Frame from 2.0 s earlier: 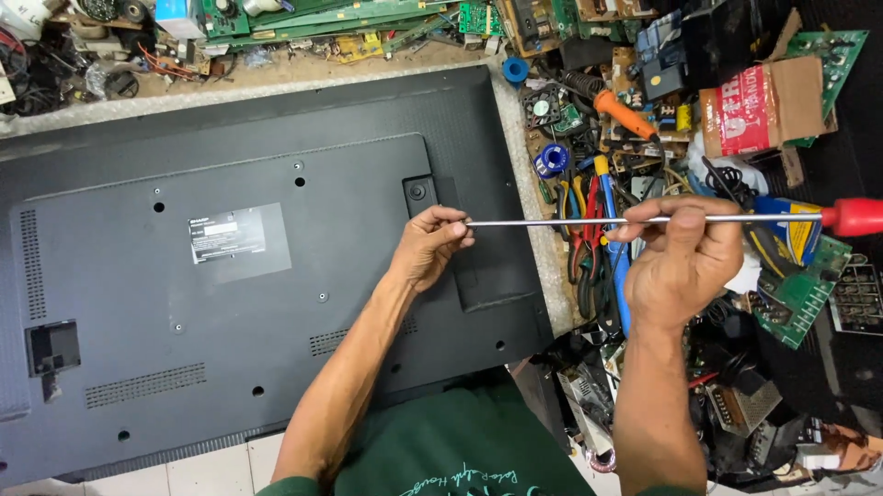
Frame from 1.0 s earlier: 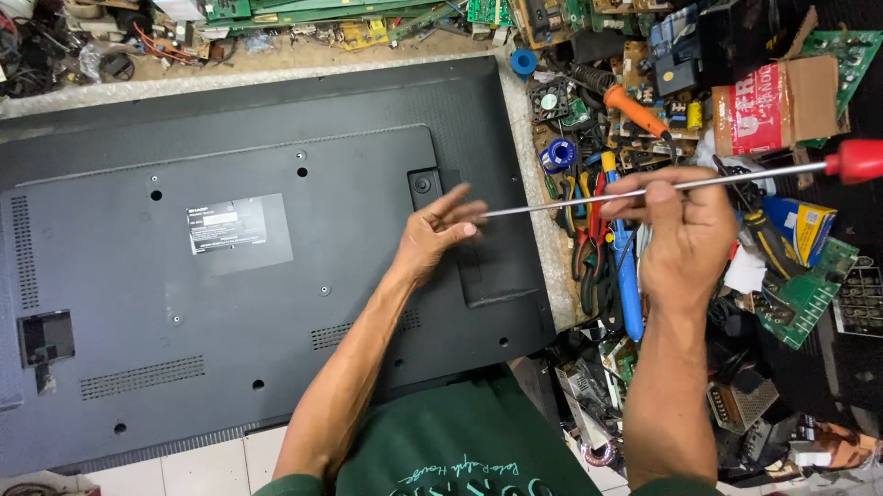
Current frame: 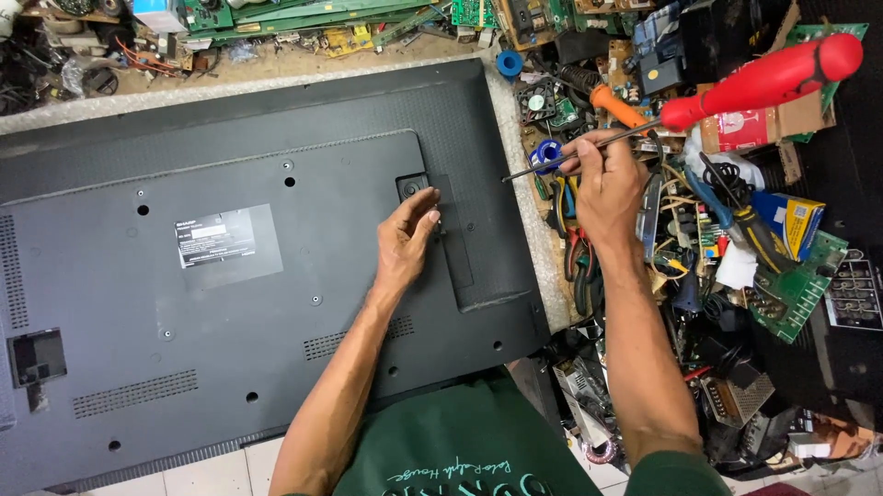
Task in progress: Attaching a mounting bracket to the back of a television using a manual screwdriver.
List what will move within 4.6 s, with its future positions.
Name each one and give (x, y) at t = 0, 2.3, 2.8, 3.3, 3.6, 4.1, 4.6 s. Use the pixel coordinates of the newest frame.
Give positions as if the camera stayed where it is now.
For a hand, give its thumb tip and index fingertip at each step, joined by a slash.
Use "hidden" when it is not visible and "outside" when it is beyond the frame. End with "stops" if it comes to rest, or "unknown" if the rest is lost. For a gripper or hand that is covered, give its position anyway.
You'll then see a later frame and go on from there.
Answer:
long red-handled screwdriver: (660, 124) hidden (586, 117) (600, 118) (608, 118) (545, 159) (252, 251)
left hand: (436, 213)/(432, 189) (545, 123)/(542, 131) (568, 119)/(591, 101) (569, 121)/(570, 112) (575, 133)/(588, 102) (457, 250)/(461, 229) outside

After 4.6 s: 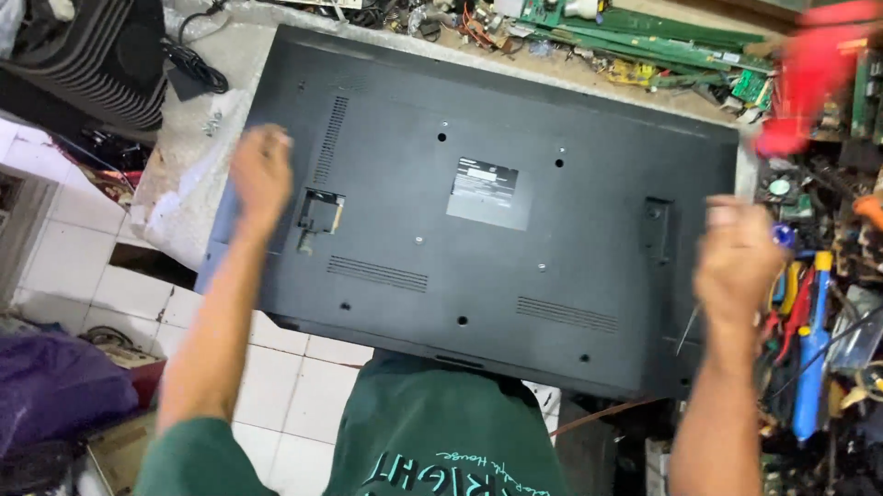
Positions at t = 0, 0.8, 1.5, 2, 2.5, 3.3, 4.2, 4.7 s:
long red-handled screwdriver: (752, 186) (567, 233) (571, 241) (530, 233) stops
black power cord: (195, 65) (185, 49) (328, 235) (351, 248) (367, 244) (338, 230) (272, 329) (300, 241)
left hand: (278, 140)/(284, 136) (209, 68)/(195, 64) (340, 277)/(323, 266) (338, 240)/(337, 211) (358, 250)/(353, 240) (334, 252)/(317, 233) (174, 436)/(185, 419) (295, 239)/(313, 231)
right hand: (728, 209)/(713, 204) (576, 248)/(579, 240) (571, 247)/(579, 243) (340, 265)/(360, 232) (367, 240)/(376, 242) (521, 196)/(544, 188) (391, 173)/(395, 173) (304, 246)/(296, 237)

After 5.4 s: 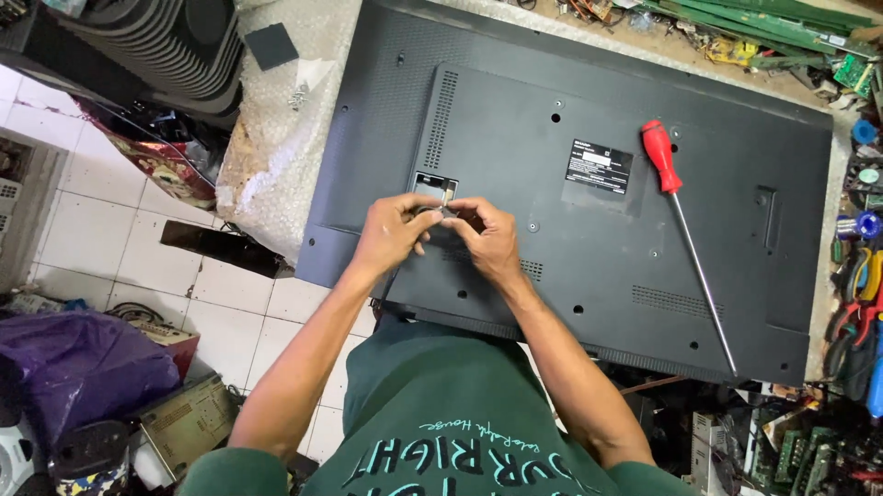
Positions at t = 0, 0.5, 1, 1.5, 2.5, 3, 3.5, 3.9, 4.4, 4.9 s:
black power cord: (430, 220) (390, 256) (373, 263) (370, 263) (380, 256) (378, 267) (383, 269) (391, 256) (391, 259) (392, 263)
left hand: (439, 215)/(441, 201) (427, 198)/(430, 197) (429, 204)/(427, 205) (432, 203)/(429, 203) (435, 200)/(431, 203) (433, 199)/(428, 204) (441, 204)/(434, 209) (433, 206)/(427, 205) (436, 195)/(434, 202) (288, 120)/(284, 114)
right hand: (442, 217)/(447, 203) (490, 204)/(493, 196) (489, 204)/(490, 199) (490, 202)/(490, 199) (491, 201)/(491, 201) (490, 201)/(490, 201) (479, 203)/(482, 204) (488, 204)/(489, 203) (488, 204)/(489, 203) (494, 198)/(492, 199)

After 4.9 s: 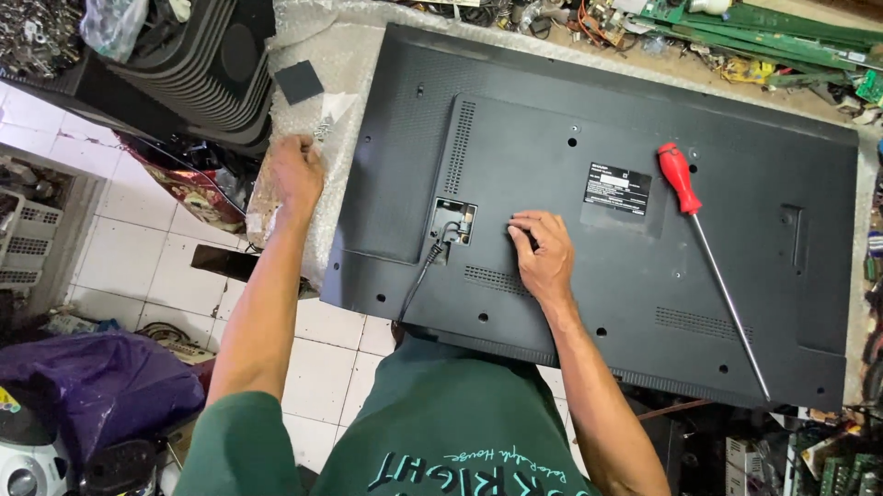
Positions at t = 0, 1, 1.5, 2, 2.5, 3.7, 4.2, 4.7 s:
black power cord: (418, 282) (418, 282) (436, 264) (441, 249) (444, 247) (446, 243) (430, 281) (430, 281)
square black plastic cover plate: (298, 81) (298, 81) (298, 81) (298, 81) (298, 81) (298, 81) (299, 81) (292, 63)
left hand: (313, 151)/(310, 145) (507, 218)/(502, 219) (439, 273)/(427, 258) (439, 260)/(436, 258) (436, 256)/(435, 257) (444, 268)/(442, 266) (299, 110)/(283, 71) (268, 68)/(289, 56)
right hand: (512, 224)/(510, 224) (514, 227)/(513, 221) (492, 233)/(492, 230) (445, 227)/(441, 222) (447, 230)/(446, 217) (455, 253)/(450, 250) (503, 286)/(501, 264) (519, 292)/(521, 275)

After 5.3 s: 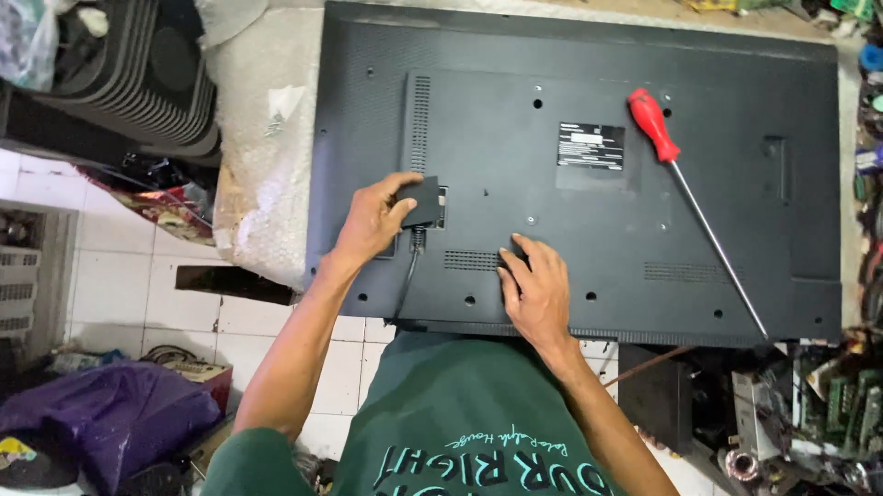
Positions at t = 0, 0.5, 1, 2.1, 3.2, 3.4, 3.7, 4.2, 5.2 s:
left hand: (411, 206)/(422, 183) (413, 200)/(413, 176) (393, 205)/(375, 194) (408, 230)/(404, 212) (407, 226)/(408, 213) (407, 229)/(409, 216) (406, 227)/(408, 216) (404, 223)/(410, 211) (396, 230)/(408, 214)
right hand: (502, 267)/(501, 253) (502, 268)/(503, 255) (460, 259)/(467, 230) (438, 227)/(440, 211) stops

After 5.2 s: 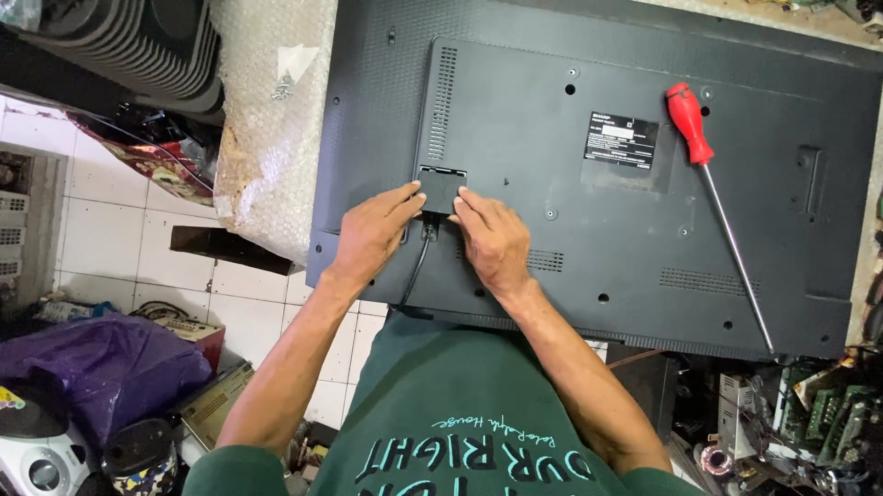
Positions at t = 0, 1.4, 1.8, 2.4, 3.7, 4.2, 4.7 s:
long red-handled screwdriver: (717, 205) (717, 205) (717, 205) (736, 187) (774, 221) (728, 182) (603, 156)
small dark screw: (506, 180) (506, 180) (506, 180) hidden (459, 238) (443, 232) (416, 219)
left hand: (410, 214)/(424, 198) (418, 212)/(422, 201) (421, 203)/(421, 200) (506, 176)/(508, 179) (453, 239)/(454, 235) (435, 228)/(439, 211) (423, 235)/(416, 210)
right hand: (451, 216)/(457, 206) (450, 210)/(456, 208) (611, 198)/(633, 188) (748, 233)/(746, 239) (614, 232)/(616, 227) (564, 208)/(559, 206) (473, 192)/(468, 193)

